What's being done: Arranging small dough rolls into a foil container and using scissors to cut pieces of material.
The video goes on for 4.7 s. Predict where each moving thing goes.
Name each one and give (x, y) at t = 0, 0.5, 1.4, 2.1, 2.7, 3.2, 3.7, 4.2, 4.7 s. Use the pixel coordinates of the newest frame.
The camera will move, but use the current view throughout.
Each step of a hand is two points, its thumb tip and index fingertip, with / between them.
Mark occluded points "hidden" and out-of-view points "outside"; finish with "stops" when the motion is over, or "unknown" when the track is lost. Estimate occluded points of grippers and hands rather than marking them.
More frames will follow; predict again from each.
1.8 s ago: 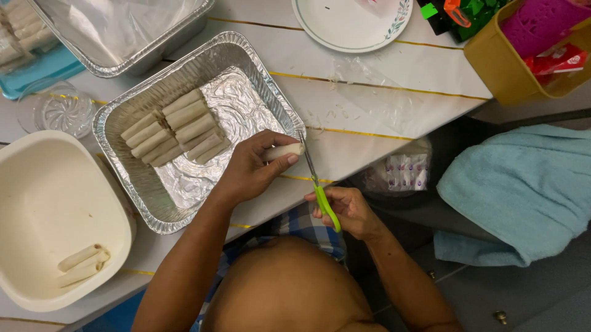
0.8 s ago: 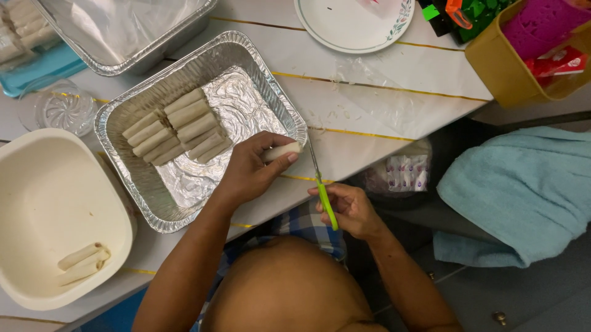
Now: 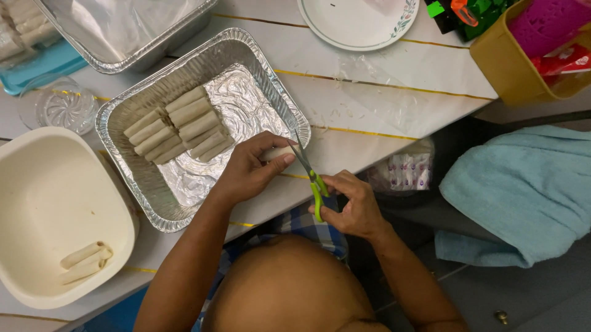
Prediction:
green-handled scissors: (314, 179) (315, 180) (323, 178) (341, 141) (336, 112) (335, 112) (332, 113) (331, 114) (340, 113)
small dough roll: (279, 153) (280, 154) (286, 152) (266, 149) (179, 117) (191, 118) (169, 111) (158, 118) (148, 125)
left hand: (294, 154)/(295, 147) (297, 156)/(296, 148) (298, 155)/(300, 147) (267, 145)/(277, 145) (182, 123)/(177, 108) (195, 124)/(191, 115) (177, 110)/(177, 102) (181, 127)/(182, 121) (72, 156)/(64, 143)
right hand: (314, 205)/(315, 179) (317, 207)/(316, 179) (315, 205)/(317, 183) (345, 174)/(360, 154) (338, 143)/(354, 121) (337, 142)/(353, 120) (339, 141)/(351, 123) (338, 142)/(350, 124) (346, 137)/(357, 116)

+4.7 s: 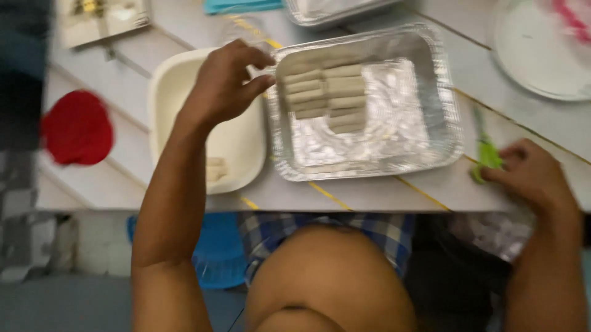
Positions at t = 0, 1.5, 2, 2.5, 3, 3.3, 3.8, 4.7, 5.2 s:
green-handled scissors: (486, 148) (481, 142) (493, 140) (543, 163) (463, 195) (449, 193) stops
small dough roll: (215, 162) (202, 162) (211, 143) (337, 136) (447, 130) (465, 133) (466, 141) stops
left hand: (271, 80)/(271, 66) (204, 168)/(204, 159) (221, 149)/(216, 140) (347, 145)/(350, 129) (454, 143)/(459, 123) (472, 145)/(475, 125) (471, 155)/(478, 136) (468, 157)/(476, 138) (471, 157)/(480, 140)
right hand: (481, 173)/(500, 158) (476, 168)/(497, 155) (487, 167)/(501, 157) (501, 176)/(536, 172) (446, 223)/(457, 194) (436, 225)/(441, 194) (438, 220)/(444, 192) (441, 219)/(441, 191) (434, 215)/(439, 191)

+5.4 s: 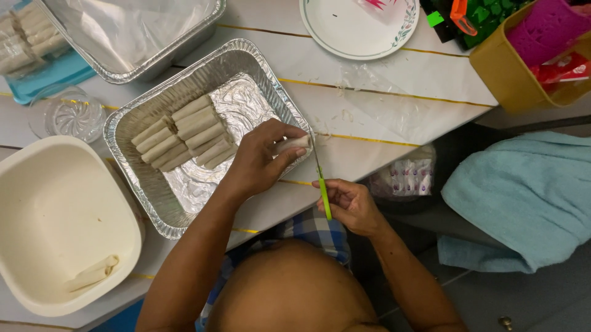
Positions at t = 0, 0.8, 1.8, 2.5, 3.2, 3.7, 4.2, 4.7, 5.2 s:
small dough roll: (292, 144) (299, 143) (279, 143) (246, 164) (148, 143) (149, 143) (137, 137) (148, 139) (142, 128)
left hand: (304, 150)/(305, 133) (310, 149)/(313, 134) (283, 147)/(281, 134) (244, 163)/(255, 152) (148, 146)/(151, 135) (156, 147)/(154, 136) (133, 136)/(138, 137) (147, 152)/(147, 141) (147, 135)/(139, 122)

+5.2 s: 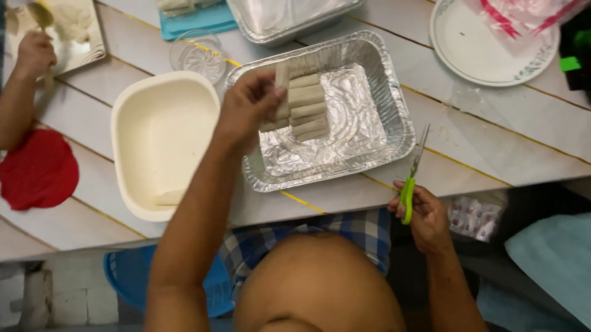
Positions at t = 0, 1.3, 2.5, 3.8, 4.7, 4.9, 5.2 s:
small dough roll: (282, 83) (411, 125) (413, 130) (402, 132) (394, 129) (397, 130) (392, 128)
left hand: (285, 90)/(280, 78) (414, 127)/(408, 119) (417, 130)/(406, 128) (405, 133)/(395, 124) (396, 128)/(390, 121) (400, 128)/(397, 120) (399, 130)/(392, 116)
right hand: (398, 206)/(399, 183) (408, 216)/(401, 186) (398, 203)/(400, 182) (403, 210)/(393, 187) (411, 206)/(402, 182) stops

